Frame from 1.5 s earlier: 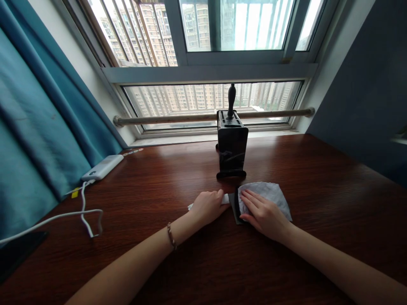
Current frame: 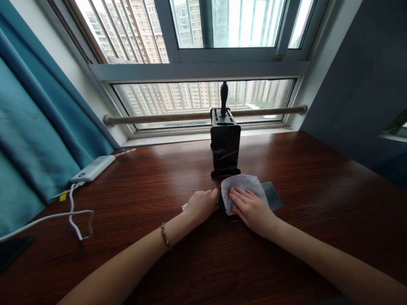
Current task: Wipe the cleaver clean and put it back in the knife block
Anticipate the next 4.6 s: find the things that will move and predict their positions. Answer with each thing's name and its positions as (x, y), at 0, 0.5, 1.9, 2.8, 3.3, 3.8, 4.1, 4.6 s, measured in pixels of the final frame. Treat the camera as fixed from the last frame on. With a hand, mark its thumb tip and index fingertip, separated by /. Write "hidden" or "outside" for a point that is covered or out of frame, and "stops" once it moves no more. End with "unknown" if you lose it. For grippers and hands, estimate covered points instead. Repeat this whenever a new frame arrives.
cleaver with white-wrapped handle: (270, 196) (237, 202) (238, 202) (235, 197) stops
gray and black cloth: (242, 192) (272, 188) (280, 190) (275, 184) (278, 184) (275, 188) (275, 186) (276, 179)
right hand: (235, 209)/(229, 194) (263, 188)/(265, 182) (282, 190)/(281, 194) (267, 177)/(269, 184) (268, 177)/(270, 184) (274, 193)/(264, 184) (269, 179)/(267, 184) (272, 171)/(270, 172)

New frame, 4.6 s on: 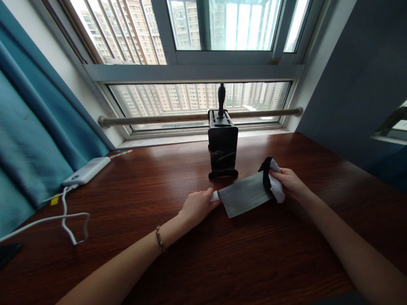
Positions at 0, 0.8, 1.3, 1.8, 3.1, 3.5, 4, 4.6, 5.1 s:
cleaver with white-wrapped handle: (233, 198) (233, 199) (233, 194) (233, 196) (229, 194) (233, 194) (232, 196) (235, 199) (224, 202)
gray and black cloth: (273, 180) (274, 178) (279, 183) (280, 181) (242, 217) (275, 196) (279, 181) (282, 170) (241, 197)
left hand: (220, 201)/(210, 199) (221, 202)/(211, 199) (219, 200)/(210, 198) (221, 200)/(211, 199) (221, 201)/(210, 199) (221, 200)/(212, 199) (225, 206)/(218, 211) (221, 229)/(223, 229) (220, 230)/(223, 226)
right hand: (269, 172)/(267, 173) (267, 173)/(267, 173) (272, 183)/(271, 182) (273, 180)/(277, 181) (246, 220)/(246, 223) (268, 181)/(273, 188) (278, 171)/(274, 165) (294, 158)/(288, 156) (242, 205)/(230, 194)

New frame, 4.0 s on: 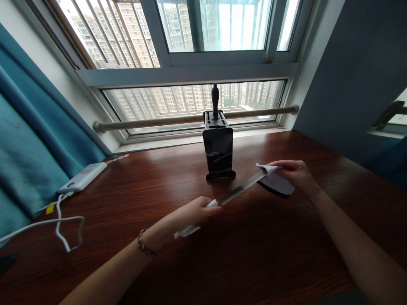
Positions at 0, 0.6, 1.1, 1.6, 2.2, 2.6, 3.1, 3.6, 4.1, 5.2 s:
cleaver with white-wrapped handle: (229, 197) (232, 201) (221, 204) (226, 201) (228, 201) (229, 203) (229, 204) (227, 199) (224, 195) (230, 198)
gray and black cloth: (275, 180) (278, 169) (237, 198) (247, 189) (253, 181) (262, 181) (262, 180) (279, 172) (263, 191) (247, 208)
left hand: (221, 208)/(216, 213) (218, 232)/(220, 232) (217, 233)/(220, 228) (214, 232)/(219, 227) (215, 234)/(220, 228) (215, 236)/(219, 230) (213, 242)/(218, 234) (212, 237)/(217, 229) (212, 235)/(217, 225) (219, 239)/(222, 229)
right hand: (274, 171)/(270, 164) (289, 157)/(284, 155) (238, 206)/(226, 195) (245, 195)/(236, 185) (254, 181)/(250, 173) (263, 171)/(262, 176) (268, 170)/(270, 180) (285, 160)/(282, 168) (261, 174)/(248, 173) (236, 210)/(233, 206)

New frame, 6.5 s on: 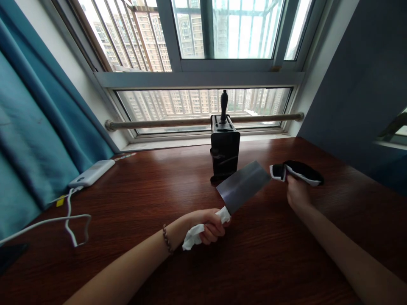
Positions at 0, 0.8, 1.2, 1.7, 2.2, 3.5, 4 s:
cleaver with white-wrapped handle: (231, 197) (226, 207) (225, 210) (234, 205) (236, 206) (160, 118) (184, 61)
gray and black cloth: hidden (243, 196) (242, 198) (259, 181) (264, 181) (261, 195) (258, 194)
left hand: (221, 232)/(225, 224) (223, 237)/(225, 231) (222, 238)/(226, 232) (222, 239)/(226, 231) (222, 240)/(228, 236) (20, 64)/(41, 87) (156, 10)/(148, 27)

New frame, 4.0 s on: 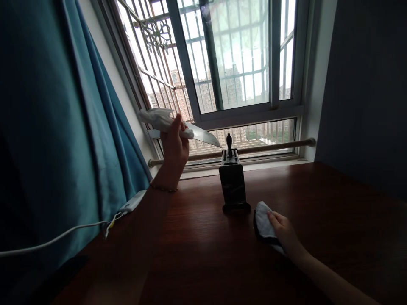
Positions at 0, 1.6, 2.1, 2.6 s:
cleaver with white-wrapped handle: (194, 133) (223, 138) (223, 148) hidden
left hand: (181, 118)/(178, 124) (228, 114)/(226, 121) (227, 133)/(225, 140) unknown

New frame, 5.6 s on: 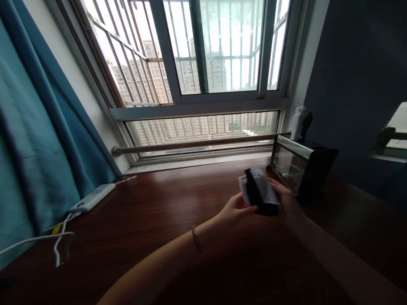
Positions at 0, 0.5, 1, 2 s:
gray and black cloth: (259, 191) (212, 207) (227, 197) (253, 169)
left hand: (258, 209)/(257, 197) (210, 199)/(218, 200) (209, 200)/(203, 196) (218, 211)/(216, 200)
right hand: (269, 183)/(264, 182) (211, 205)/(214, 200) (240, 188)/(238, 188) (255, 167)/(256, 163)

